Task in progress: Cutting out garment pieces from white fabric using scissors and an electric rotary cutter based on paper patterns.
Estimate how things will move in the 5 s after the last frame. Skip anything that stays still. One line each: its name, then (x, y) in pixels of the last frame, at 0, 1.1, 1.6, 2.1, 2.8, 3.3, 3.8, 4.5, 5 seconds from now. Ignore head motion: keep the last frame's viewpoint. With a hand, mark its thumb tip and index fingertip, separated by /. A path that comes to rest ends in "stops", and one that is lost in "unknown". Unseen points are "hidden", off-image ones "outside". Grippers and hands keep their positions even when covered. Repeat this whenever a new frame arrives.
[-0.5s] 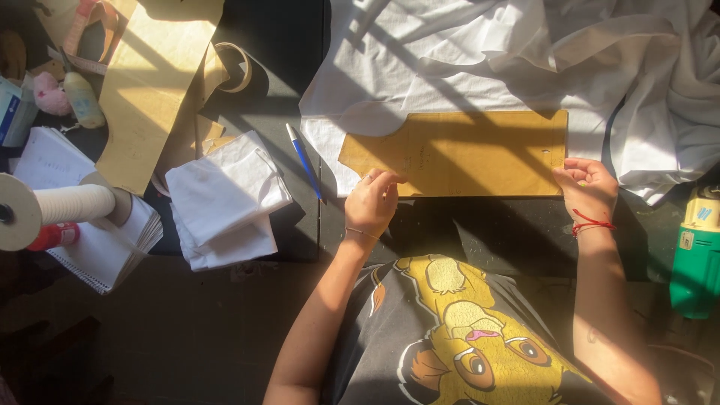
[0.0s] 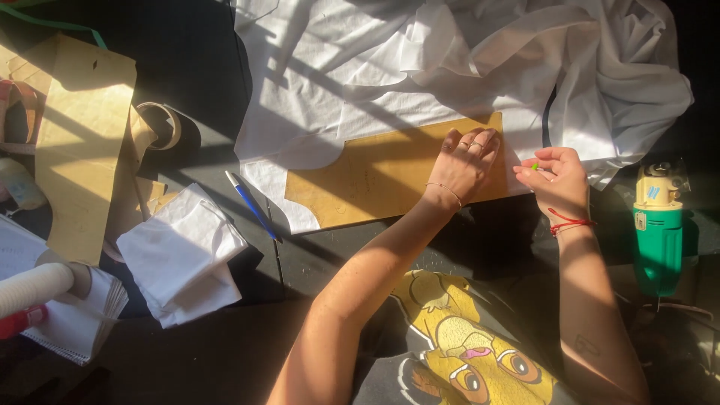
small green tailor's chalk: (534, 168) hidden (467, 148) (344, 143) hidden hidden hidden (327, 142) (311, 168)
left hand: (486, 166)/(493, 137) (490, 188)/(496, 125) (433, 185)/(440, 179) (400, 199)/(385, 176) (387, 207)/(381, 181) (348, 220)/(319, 190) (348, 220)/(320, 185) (343, 220)/(319, 189) (319, 238)/(315, 212)
right hand: (523, 172)/(537, 160) (513, 159)/(510, 159) (469, 155)/(469, 149) (348, 138)/(347, 135) (495, 110)/(495, 104) (289, 175)/(289, 171) (323, 171)/(324, 164) (329, 146)/(329, 140) (274, 201)/(275, 194)

